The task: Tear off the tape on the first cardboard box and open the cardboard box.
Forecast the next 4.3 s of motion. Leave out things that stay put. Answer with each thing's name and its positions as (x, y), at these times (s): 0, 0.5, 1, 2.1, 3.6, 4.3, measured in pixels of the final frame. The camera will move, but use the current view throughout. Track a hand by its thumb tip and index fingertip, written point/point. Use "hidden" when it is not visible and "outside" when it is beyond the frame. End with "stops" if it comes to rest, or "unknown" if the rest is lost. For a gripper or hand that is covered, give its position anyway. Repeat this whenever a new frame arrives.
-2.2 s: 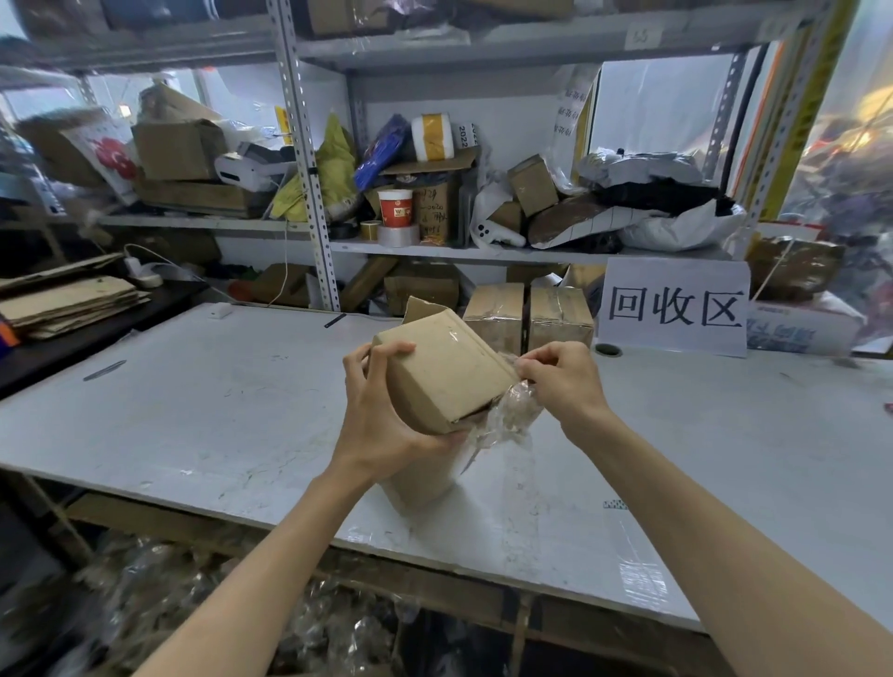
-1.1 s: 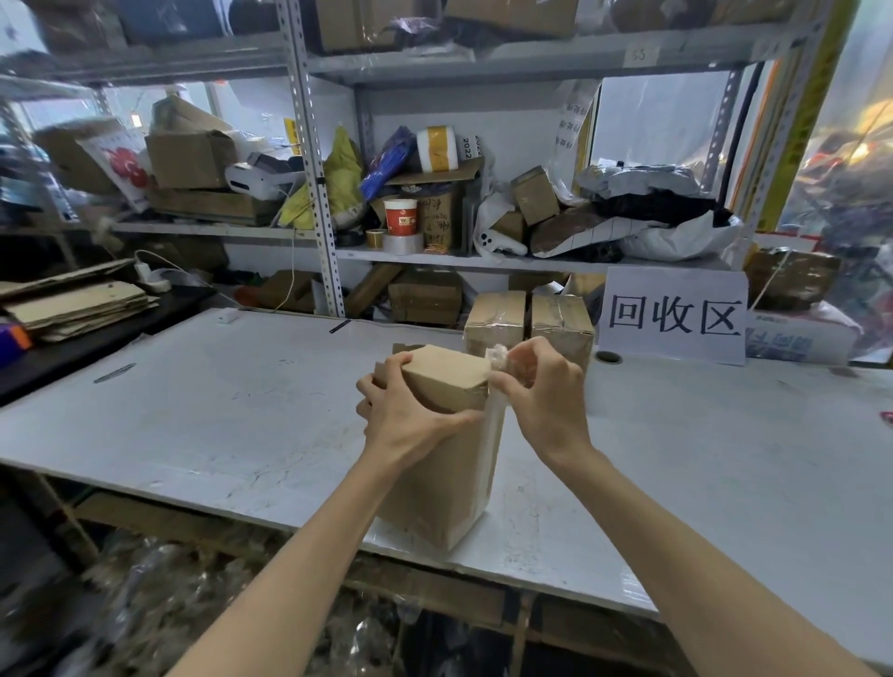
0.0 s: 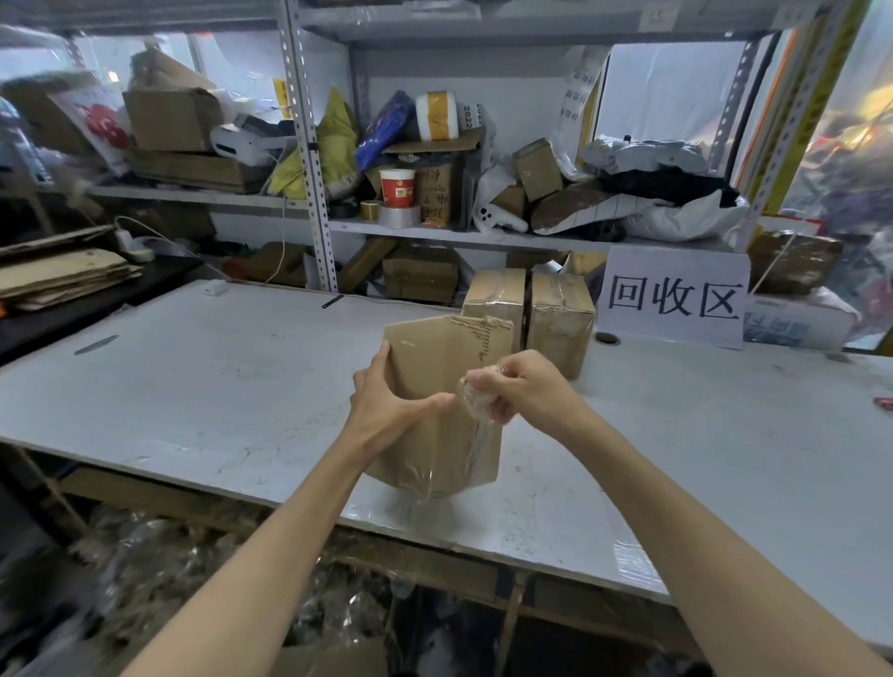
small plain cardboard box: (440, 408) (428, 393) (424, 386) (415, 389) (425, 393) (436, 393)
crumpled clear tape: (480, 396) (473, 374) (470, 375) (468, 413) (497, 419) (498, 427)
left hand: (455, 395)/(389, 340) (442, 393)/(374, 345) (430, 381)/(373, 348) (422, 381)/(364, 362) (443, 379)/(372, 355) (450, 413)/(402, 360)
right hand: (467, 377)/(479, 385) (468, 391)/(478, 376) (472, 372)/(474, 360) (466, 413)/(467, 403) (472, 425)/(481, 400) (493, 421)/(499, 421)

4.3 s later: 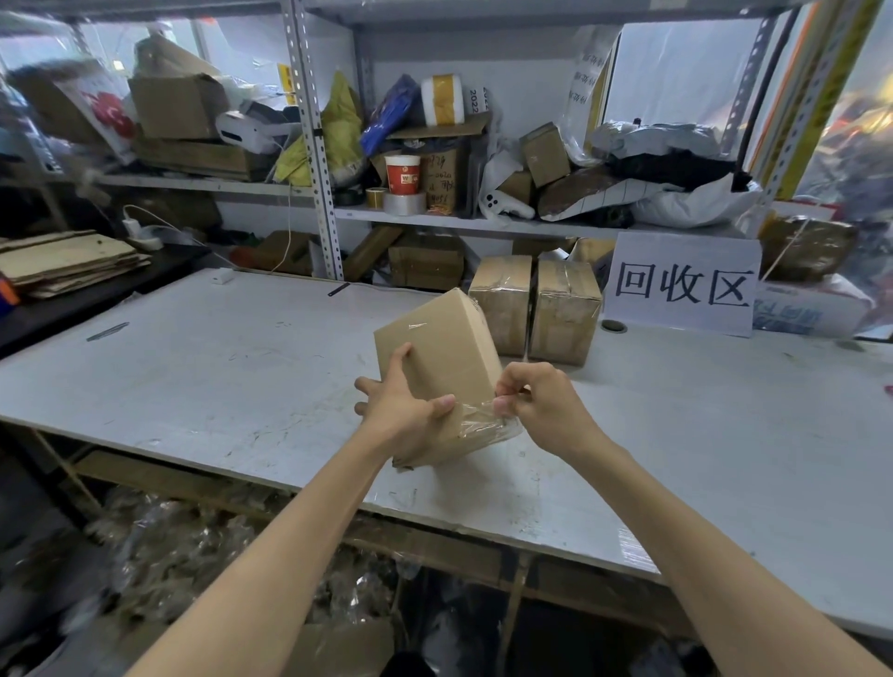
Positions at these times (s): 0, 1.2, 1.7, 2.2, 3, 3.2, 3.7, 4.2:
small plain cardboard box: (441, 377) (447, 381) (440, 383) (430, 387) (421, 370) (430, 375) (414, 374) (426, 381)
crumpled clear tape: (502, 410) (504, 408) (501, 392) (477, 372) (508, 360) (507, 361) (510, 336) (487, 349)
left hand: (454, 397)/(406, 344) (456, 398)/(410, 345) (451, 384)/(402, 344) (446, 363)/(391, 364) (418, 341)/(378, 360) (407, 336)/(401, 363) (431, 347)/(378, 384) (429, 358)/(377, 348)
right hand: (497, 405)/(503, 403) (511, 395)/(510, 400) (506, 380)/(503, 386) (491, 369)/(486, 373) (493, 363)/(492, 334) (510, 364)/(503, 331) (466, 375)/(514, 363) (507, 385)/(510, 348)

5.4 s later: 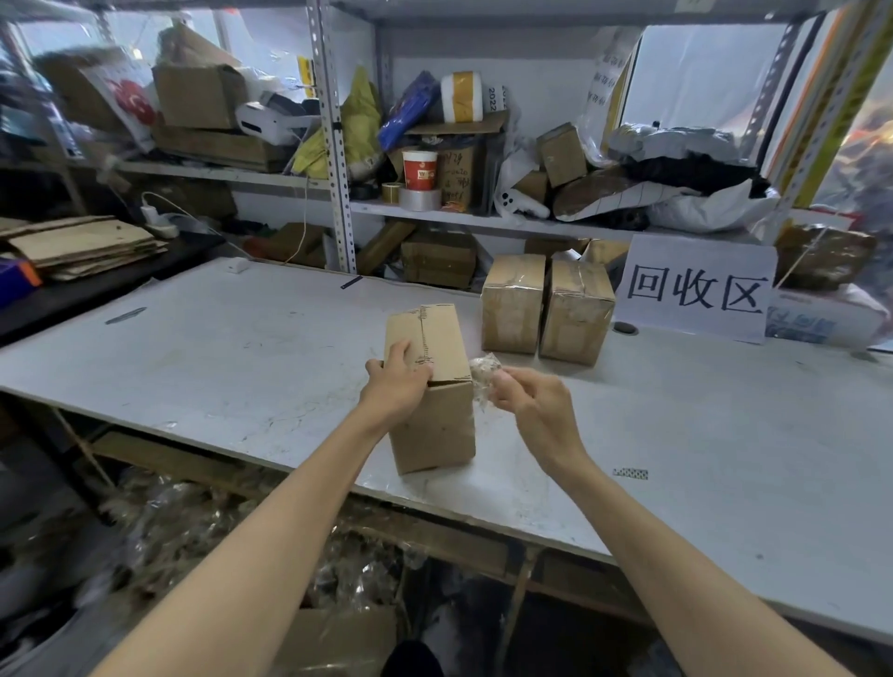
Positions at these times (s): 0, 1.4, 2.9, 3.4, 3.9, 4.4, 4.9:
small plain cardboard box: (430, 388) (445, 387) (500, 325) (490, 295) (499, 309) (499, 311) (611, 287)
crumpled clear tape: (486, 374) (547, 452) stops
left hand: (425, 357)/(402, 336) (439, 350)/(411, 340) (440, 316)/(412, 265) (379, 271)/(404, 265) (417, 342)/(420, 272) (453, 323)/(406, 264) (561, 355)/(562, 300)
right hand: (496, 371)/(490, 394) (444, 328)/(484, 334) (569, 340)/(561, 304) (567, 339)/(580, 292) (567, 321)/(570, 307) (561, 320)/(559, 319) (584, 279)/(597, 286)

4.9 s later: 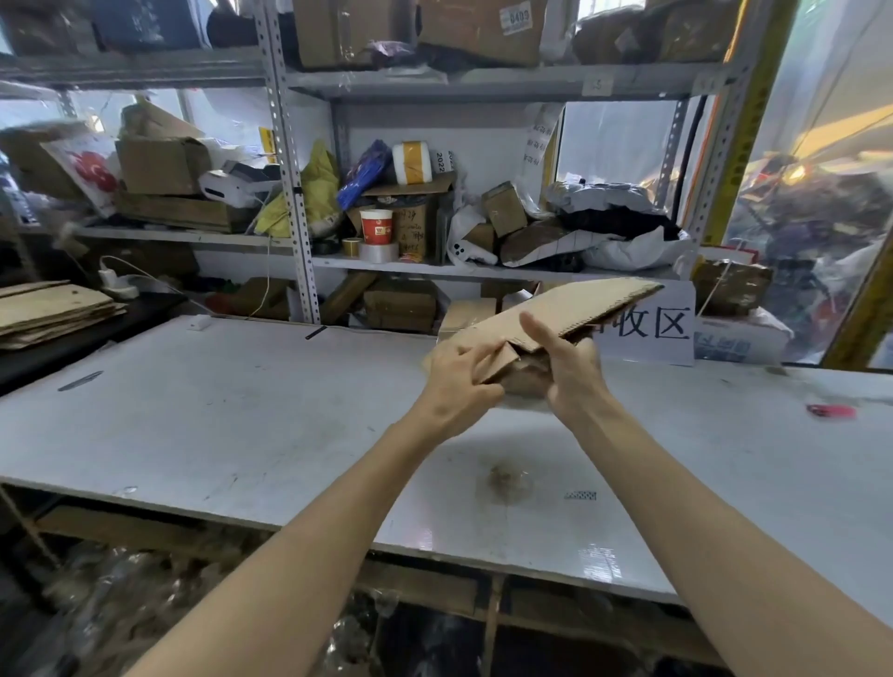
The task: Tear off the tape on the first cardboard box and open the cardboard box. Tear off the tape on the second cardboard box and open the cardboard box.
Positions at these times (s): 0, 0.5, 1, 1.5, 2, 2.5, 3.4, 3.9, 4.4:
small plain cardboard box: (541, 328) (657, 398) (661, 391) (647, 397) (659, 395) stops
taped cardboard box: (527, 374) (527, 374) (527, 374) (527, 374) (527, 374) (525, 343) (447, 398) (397, 416) (399, 412)
left hand: (499, 391)/(501, 342) (595, 399)/(571, 374) (623, 393)/(602, 372) (621, 402)/(613, 395) (530, 388)/(519, 383) (487, 373)/(480, 367) (457, 422)/(379, 329) (427, 441)/(363, 333) (423, 442)/(374, 332)
right hand: (515, 323)/(531, 328) (712, 400)/(721, 373) (684, 393)/(717, 373) (682, 397)/(680, 399) (577, 364)/(580, 353) (526, 329)/(543, 337) (467, 387)/(482, 350) (423, 415)/(416, 384) (417, 418)/(425, 409)

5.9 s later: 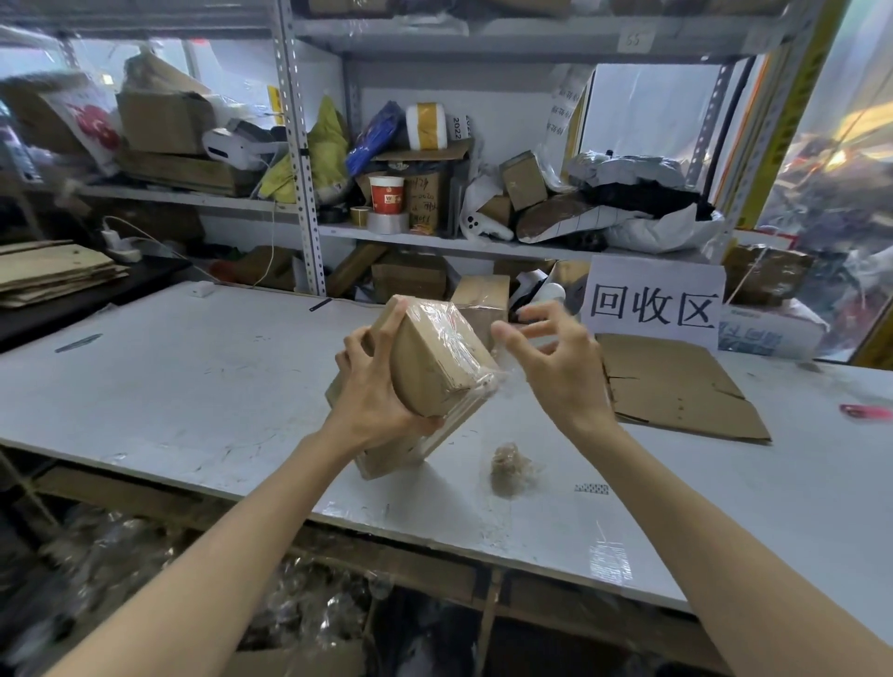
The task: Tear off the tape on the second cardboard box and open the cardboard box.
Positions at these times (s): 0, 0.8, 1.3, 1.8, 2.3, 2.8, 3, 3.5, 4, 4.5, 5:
taped cardboard box: (416, 385) (411, 388) (414, 387) (409, 389) (407, 389) (413, 388) (413, 388) (413, 388) (420, 386) (429, 386) (438, 390)
left hand: (450, 413)/(398, 295) (436, 369)/(383, 299) (445, 371)/(400, 297) (426, 371)/(374, 303) (430, 376)/(375, 305) (443, 381)/(397, 303) (444, 377)/(393, 302) (445, 381)/(394, 303) (452, 387)/(410, 304) (462, 385)/(423, 302) (457, 377)/(414, 303)
right hand: (497, 323)/(518, 321) (444, 374)/(461, 369) (457, 380)/(467, 382) (460, 374)/(472, 363) (447, 376)/(454, 370) (462, 362)/(476, 384) (471, 361)/(478, 384) (463, 360)/(457, 364) (477, 359)/(478, 370) (492, 386)/(490, 378) (492, 372)/(493, 360)

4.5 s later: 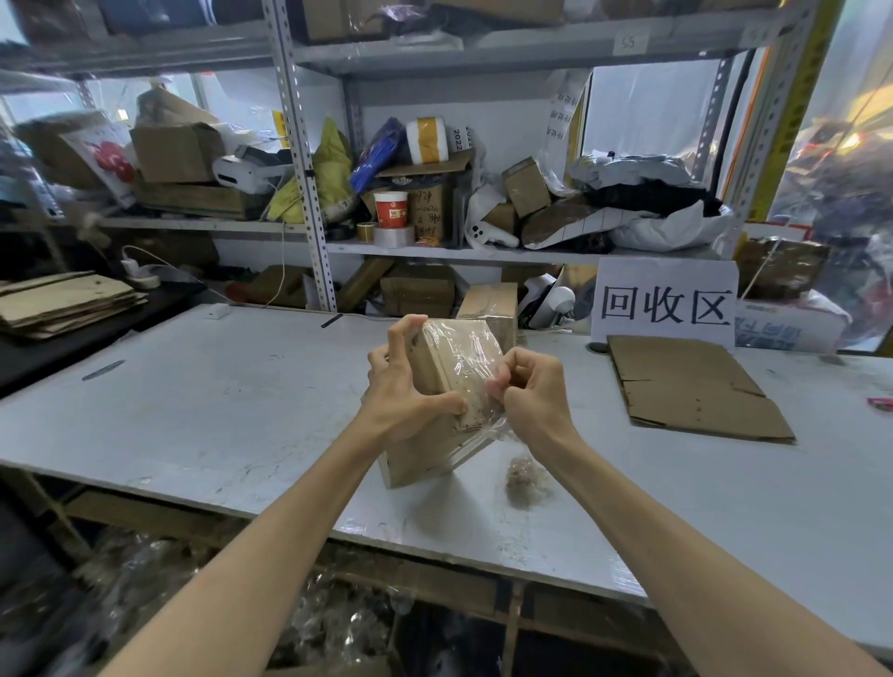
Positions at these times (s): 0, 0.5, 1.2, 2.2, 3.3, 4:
left hand: (472, 399)/(430, 317) (467, 390)/(421, 318) (461, 395)/(397, 316) (493, 393)/(428, 309) (472, 371)/(453, 341) (460, 382)/(439, 344)
right hand: (502, 397)/(499, 389) (501, 383)/(503, 371) (489, 361)/(491, 367) (490, 394)/(503, 410) (497, 365)/(505, 375) (492, 360)/(485, 357)

